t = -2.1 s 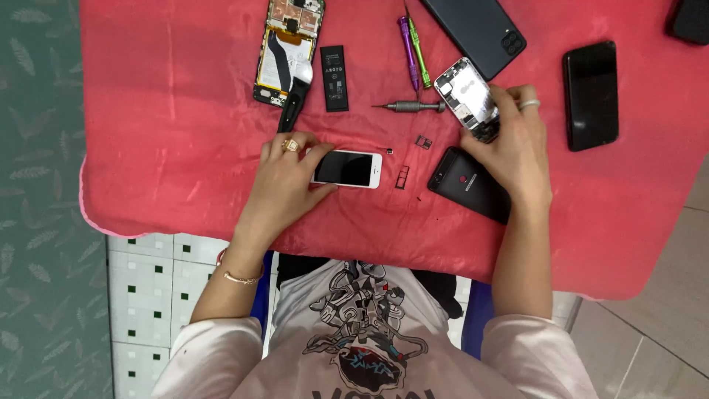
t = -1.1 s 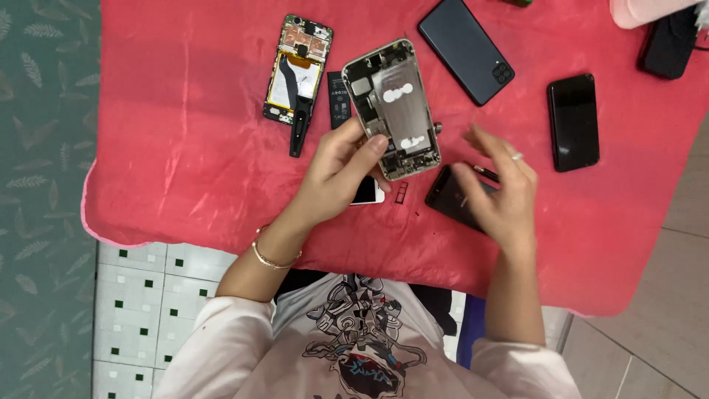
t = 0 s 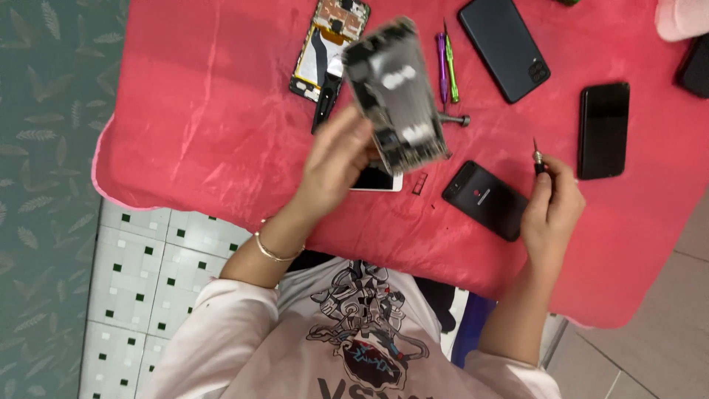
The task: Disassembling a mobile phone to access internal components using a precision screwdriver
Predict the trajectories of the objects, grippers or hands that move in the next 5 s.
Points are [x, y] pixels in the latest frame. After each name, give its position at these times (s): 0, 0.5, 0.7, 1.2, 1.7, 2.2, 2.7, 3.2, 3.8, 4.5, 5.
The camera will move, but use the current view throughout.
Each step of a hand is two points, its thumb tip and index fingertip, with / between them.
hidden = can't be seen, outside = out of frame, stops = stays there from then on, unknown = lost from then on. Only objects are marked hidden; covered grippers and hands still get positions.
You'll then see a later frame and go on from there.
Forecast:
opened silver phone chassis without battery: [394, 96] [370, 99] [416, 75] [518, 91] [553, 1] [539, 26] [524, 58] [500, 63] [497, 70] [526, 35] [548, 42]
black precision screwdriver: [541, 173] [476, 161] [486, 135] outside outside [692, 42] [682, 48] outside outside [645, 80] [648, 98]
left hand: [362, 133]/[362, 107] [361, 131]/[368, 102] [404, 120]/[413, 84] [495, 61]/[559, 48] outside outside outside outside outside outside outside
right hand: [547, 176]/[540, 159] [456, 164]/[450, 139] [461, 136]/[465, 114] [632, 39]/[618, 17] outside [669, 58]/[684, 10] [668, 57]/[676, 17] [702, 42]/outside outside [627, 96]/[658, 75] [621, 116]/[641, 93]

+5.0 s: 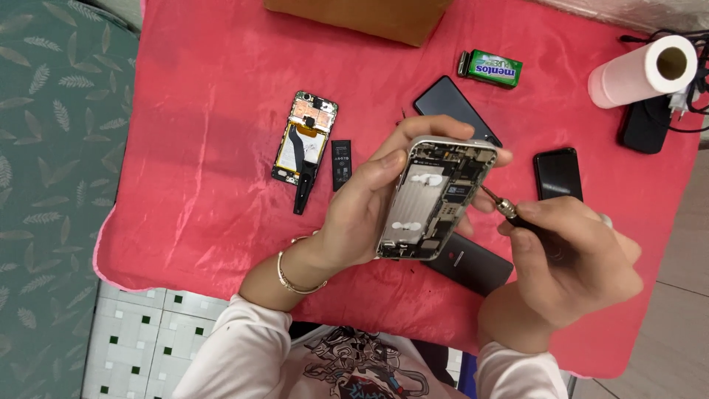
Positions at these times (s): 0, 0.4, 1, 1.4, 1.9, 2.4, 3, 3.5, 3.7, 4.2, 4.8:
opened silver phone chassis without battery: [435, 199] [419, 183] [411, 170] [412, 169] [407, 169] [384, 140] [317, 135] [329, 133] [334, 133] [345, 141] [346, 145]
black precision screwdriver: [528, 225] [530, 218] [508, 214] [489, 225] [498, 227] [497, 220] [497, 217] [490, 221] [476, 230] [461, 232] [472, 235]
left hand: [405, 158]/[463, 140] [383, 130]/[440, 106] [370, 119]/[423, 92] [368, 119]/[425, 93] [365, 118]/[421, 88] [334, 106]/[389, 57] [237, 125]/[289, 39] [256, 117]/[311, 39] [263, 117]/[323, 40] [277, 116]/[348, 39] [280, 118]/[344, 44]
right hand: [523, 227]/[536, 207] [525, 219]/[539, 200] [490, 207]/[500, 190] [473, 214]/[487, 205] [483, 223]/[501, 202] [481, 211]/[490, 195] [483, 209]/[495, 191] [476, 214]/[487, 196] [461, 222]/[472, 207] [442, 226]/[452, 214] [455, 231]/[467, 216]

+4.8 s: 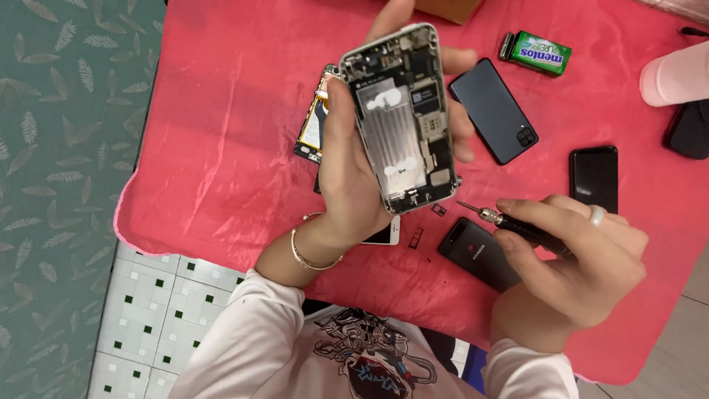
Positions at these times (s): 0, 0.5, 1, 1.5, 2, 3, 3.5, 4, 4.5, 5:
opened silver phone chassis without battery: [398, 119] [363, 111] [444, 145] [462, 168] [467, 180] [475, 202] [473, 191] [477, 181] [476, 176] [473, 172]
black precision screwdriver: [517, 228] [590, 221] [575, 225] [548, 228] [561, 227] [566, 244] [561, 248] [554, 244] [534, 245] [521, 240]
left hand: [333, 82]/[405, 4] [292, 74]/[374, 15] [395, 81]/[481, 58] [426, 108]/[501, 88] [442, 107]/[510, 100] [472, 121]/[541, 141] [458, 115]/[531, 126] [456, 118]/[525, 114] [450, 113]/[518, 108] [447, 106]/[516, 107]
right hand: [498, 222]/[513, 208] [572, 211]/[589, 193] [552, 217]/[564, 194] [535, 225]/[554, 209] [552, 228]/[582, 207] [553, 234]/[575, 218] [548, 242]/[570, 227] [545, 230]/[561, 222] [521, 237]/[538, 222] [513, 234]/[525, 218]

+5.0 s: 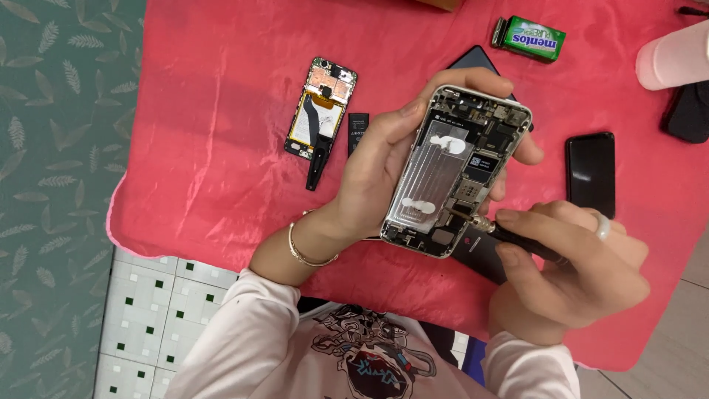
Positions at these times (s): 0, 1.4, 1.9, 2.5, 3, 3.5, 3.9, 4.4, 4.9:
opened silver phone chassis without battery: [455, 171] [462, 178] [462, 177] [459, 173] [459, 172] [468, 176] [477, 174] [482, 179] [482, 182]
black precision screwdriver: [511, 237] [505, 229] [524, 227] [536, 226] [533, 220] [550, 218] [526, 202] [524, 200] [550, 215]
left hand: [425, 103]/[499, 101] [437, 117]/[508, 112] [433, 121]/[506, 112] [425, 117]/[498, 105] [426, 119]/[496, 104] [441, 121]/[507, 107] [453, 118]/[518, 105] [458, 127]/[522, 110] [460, 125]/[525, 114]
right hand: [502, 231]/[514, 214] [494, 220]/[508, 207] [507, 213]/[527, 202] [522, 215]/[540, 202] [524, 207]/[543, 202] [524, 205]/[556, 199] [514, 179]/[532, 189] [515, 179]/[531, 184] [529, 198]/[560, 191]

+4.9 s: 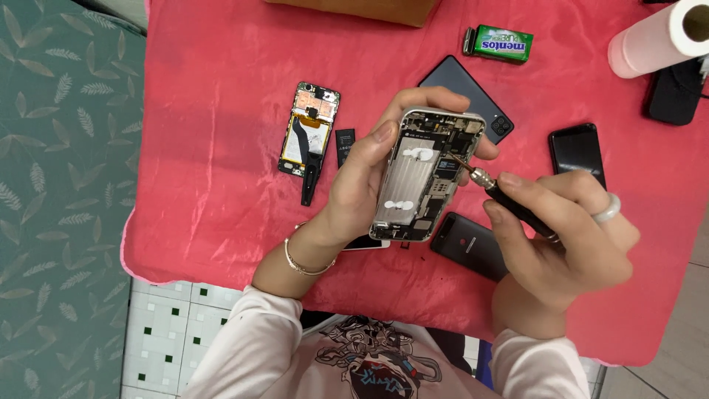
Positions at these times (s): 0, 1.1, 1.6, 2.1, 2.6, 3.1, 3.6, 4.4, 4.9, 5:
opened silver phone chassis without battery: [427, 175] [433, 183] [432, 185] [429, 184] [409, 186] [405, 188] [417, 188] stops
black precision screwdriver: [507, 202] [488, 201] [500, 203] [511, 202] [519, 202] [520, 197] [513, 201] [511, 202] [517, 202] [517, 202]
left hand: [395, 126]/[460, 111] [400, 136]/[463, 121] [400, 139]/[464, 122] [393, 138]/[459, 121] [371, 125]/[442, 112] [371, 134]/[441, 119] [386, 151]/[454, 125] [389, 151]/[457, 126] [388, 144]/[459, 128] [388, 140]/[459, 128]
right hand: [487, 189]/[513, 179] [473, 196]/[493, 189] [488, 195]/[508, 188] [499, 197]/[523, 187] [513, 203]/[528, 184] [512, 199]/[532, 179] [505, 198]/[524, 181] [506, 197]/[524, 183] [511, 198]/[529, 181] [508, 200]/[530, 184]

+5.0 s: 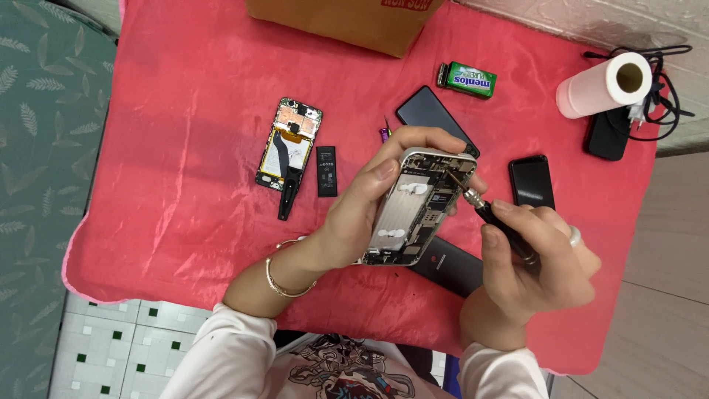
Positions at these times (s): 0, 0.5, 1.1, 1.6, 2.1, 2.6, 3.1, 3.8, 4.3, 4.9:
opened silver phone chassis without battery: [418, 207] [419, 208] [418, 207] [420, 208] [422, 212] [419, 210] [419, 215] [373, 169] [358, 172] [307, 167]
black precision screwdriver: [498, 223] [501, 227] [496, 224] [495, 224] [496, 229] [503, 228] [506, 232] [487, 195] [439, 206] [415, 234]
left hand: [397, 162]/[456, 155] [397, 159]/[455, 154] [398, 160]/[459, 154] [399, 163]/[460, 156] [402, 159]/[460, 157] [398, 155]/[458, 156] [399, 166]/[459, 167] [324, 134]/[342, 95] [310, 135]/[345, 130] [225, 138]/[209, 124]
right hand: [491, 221]/[508, 207] [495, 224]/[510, 209] [492, 226]/[508, 208] [492, 223]/[509, 209] [496, 227]/[506, 211] [503, 229]/[513, 208] [507, 235]/[518, 214] [465, 188]/[488, 184] [425, 205]/[430, 201] [420, 242]/[421, 236]

